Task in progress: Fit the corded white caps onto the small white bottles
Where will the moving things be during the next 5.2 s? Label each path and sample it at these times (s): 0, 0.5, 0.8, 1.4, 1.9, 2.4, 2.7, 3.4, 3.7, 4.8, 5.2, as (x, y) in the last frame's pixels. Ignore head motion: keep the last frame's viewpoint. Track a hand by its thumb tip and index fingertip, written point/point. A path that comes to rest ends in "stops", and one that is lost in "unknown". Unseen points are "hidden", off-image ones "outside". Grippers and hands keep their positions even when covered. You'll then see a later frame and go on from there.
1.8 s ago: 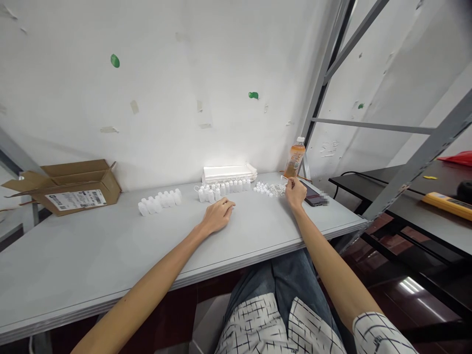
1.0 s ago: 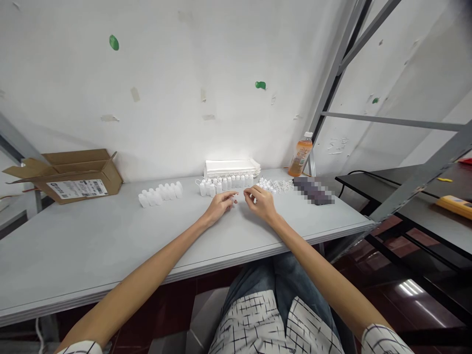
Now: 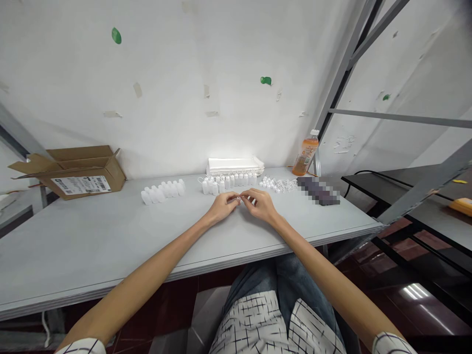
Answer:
left hand: (241, 201)/(244, 202) (239, 203)/(242, 191) (243, 201)/(245, 197) (241, 199)/(246, 196) (241, 198)/(248, 203) (241, 202)/(247, 195) (239, 201)/(244, 192) (241, 201)/(244, 202) (239, 202)/(244, 199) (241, 195)/(244, 196) (239, 191)/(236, 204)

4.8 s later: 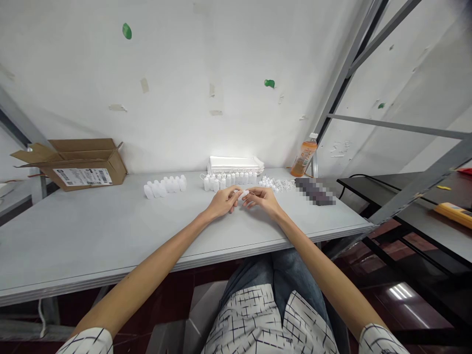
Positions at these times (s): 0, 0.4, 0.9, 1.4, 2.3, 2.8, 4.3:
small white cap: hidden hidden hidden hidden hidden (264, 182) (242, 193)
left hand: (242, 192)/(245, 194) (240, 188)/(236, 200) (241, 191)/(234, 203) (242, 195)/(242, 200) (242, 202)/(241, 201) stops
right hand: (246, 195)/(243, 194) (245, 198)/(241, 194) (244, 200)/(241, 200) (242, 199)/(241, 199) (244, 200)/(242, 199) (264, 184)/(260, 185) (242, 194)/(241, 193)

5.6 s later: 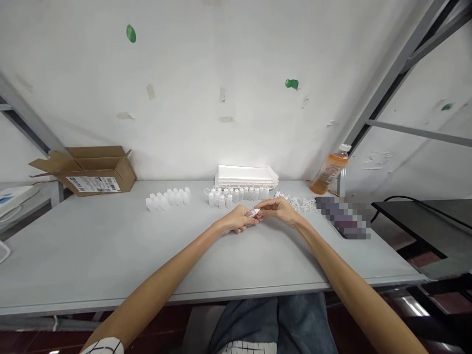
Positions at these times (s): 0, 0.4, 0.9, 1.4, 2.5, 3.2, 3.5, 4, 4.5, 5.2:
left hand: (264, 222)/(255, 224) (262, 219)/(258, 224) (259, 221)/(249, 226) (255, 220)/(252, 224) (255, 223)/(257, 224) (253, 221)/(252, 224) stops
right hand: (260, 214)/(255, 209) (256, 206)/(262, 216) (254, 204)/(266, 221) (251, 208)/(261, 219) (252, 207)/(262, 225) (256, 205)/(261, 222) (252, 210)/(261, 221) stops

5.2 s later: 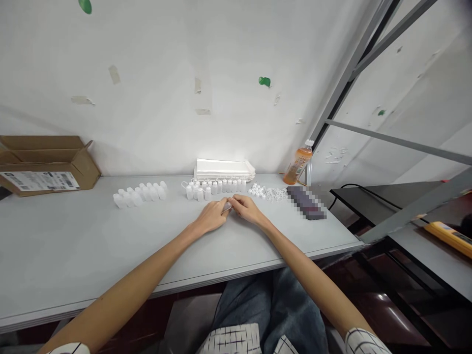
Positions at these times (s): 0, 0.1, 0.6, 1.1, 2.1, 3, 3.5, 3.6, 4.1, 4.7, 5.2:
small white bottle: (226, 206) (228, 207) (224, 200) (224, 202) (227, 204) (229, 209) (231, 206) (231, 204) (232, 201) (229, 194) (213, 193)
small white cap: (229, 205) (231, 204) (228, 197) (228, 200) (230, 202) (232, 208) (234, 204) (235, 203) (234, 200) (230, 188) (212, 186)
left hand: (230, 209)/(229, 209) (236, 212)/(231, 209) (230, 197)/(229, 203) (230, 200)/(229, 203) (231, 203)/(232, 205) (232, 208)/(232, 211) (235, 205)/(237, 208) (235, 202)/(238, 206) (233, 199)/(238, 202) (208, 200)/(214, 202) (134, 189)/(138, 189)
right hand: (230, 198)/(236, 208) (231, 197)/(235, 206) (238, 192)/(239, 199) (241, 194)/(240, 194) (237, 201)/(234, 196) (239, 209)/(233, 204) (239, 205)/(237, 202) (240, 201)/(238, 199) (240, 198)/(239, 199) (233, 188)/(231, 190) (218, 185)/(215, 187)

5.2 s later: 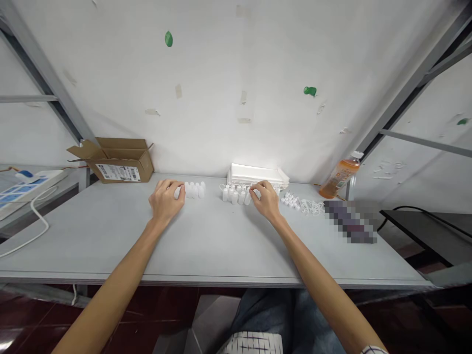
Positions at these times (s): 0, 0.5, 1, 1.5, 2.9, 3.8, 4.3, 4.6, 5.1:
small white bottle: hidden hidden (179, 195) (235, 207) (253, 217) (254, 219) (254, 219) (253, 215) (252, 215)
white cap cord: hidden hidden hidden hidden (308, 199) (317, 198) (317, 196) (299, 201) (261, 210)
left hand: (182, 186)/(184, 186) (179, 187)/(180, 188) (186, 192)/(185, 191) (241, 202)/(243, 200) (256, 217)/(258, 215) (255, 219)/(258, 217) (256, 219)/(258, 218) (258, 217)/(259, 213) (259, 218)/(258, 213)
right hand: (253, 190)/(249, 191) (253, 191)/(248, 188) (281, 186)/(276, 184) (322, 196)/(321, 196) (307, 200)/(307, 197) (320, 199)/(315, 202) (319, 198)/(313, 197) unknown

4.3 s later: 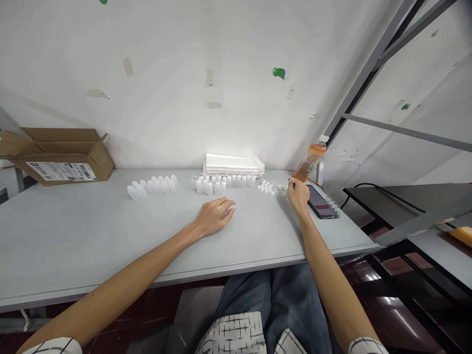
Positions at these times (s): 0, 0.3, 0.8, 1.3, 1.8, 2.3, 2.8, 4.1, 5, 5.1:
white cap cord: (291, 181) (274, 187) (236, 199) (234, 202) (233, 200) (232, 200) (235, 204) (233, 205) (235, 199) (235, 200)
left hand: (232, 209)/(234, 207) (233, 207)/(235, 202) (234, 207)/(234, 203) (234, 208)/(235, 203) (229, 197)/(230, 211) (233, 203)/(234, 212) (229, 197)/(236, 199) (229, 200)/(236, 199) (232, 203)/(236, 198) (232, 206)/(237, 198)

